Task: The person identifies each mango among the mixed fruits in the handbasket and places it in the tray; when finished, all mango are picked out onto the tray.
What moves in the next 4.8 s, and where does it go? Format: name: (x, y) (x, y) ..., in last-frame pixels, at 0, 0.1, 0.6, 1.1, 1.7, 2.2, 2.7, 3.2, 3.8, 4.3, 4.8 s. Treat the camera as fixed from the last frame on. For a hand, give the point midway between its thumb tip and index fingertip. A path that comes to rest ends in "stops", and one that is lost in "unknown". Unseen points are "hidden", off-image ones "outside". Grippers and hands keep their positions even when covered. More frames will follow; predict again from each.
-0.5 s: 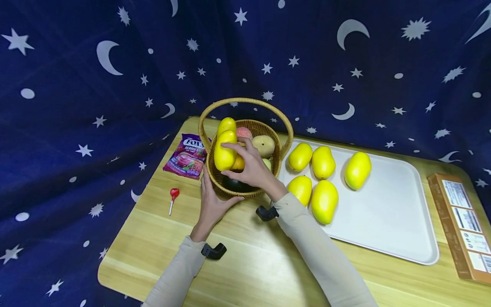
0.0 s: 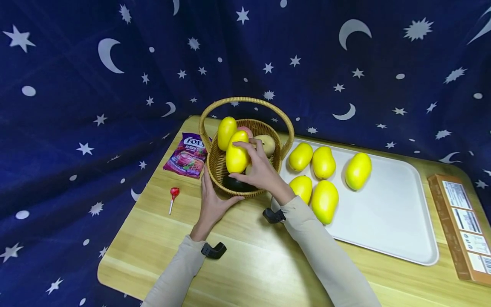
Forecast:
yellow mango: (237, 153) (240, 154) (256, 158) (268, 161) (291, 164) (306, 168) (356, 171) (383, 176) (391, 183) (393, 184) (397, 186)
right hand: (236, 161) (239, 162) (258, 166) (271, 170) (295, 173) (311, 178) (361, 178) (389, 181) (399, 183) (406, 183) (408, 184)

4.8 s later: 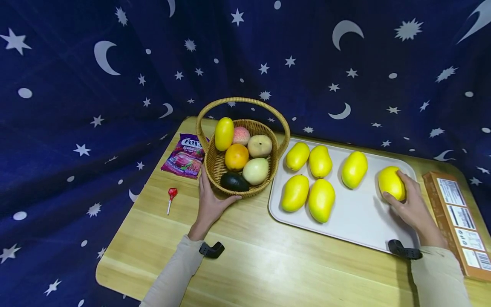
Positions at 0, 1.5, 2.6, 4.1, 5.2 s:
yellow mango: (224, 134) (224, 134) (224, 134) (223, 133) (235, 149)
right hand: (403, 182) (265, 170) (234, 133) (221, 134) (232, 151)

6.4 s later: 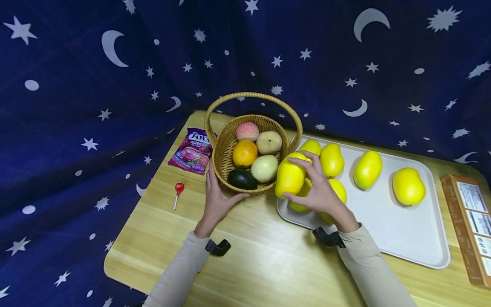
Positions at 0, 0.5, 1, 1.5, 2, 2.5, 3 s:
yellow mango: (291, 176) (312, 189) (369, 200) (379, 212) (380, 210) (382, 210) (384, 209)
right hand: (291, 180) (314, 194) (378, 203) (387, 211) (389, 209) (393, 209) (397, 211)

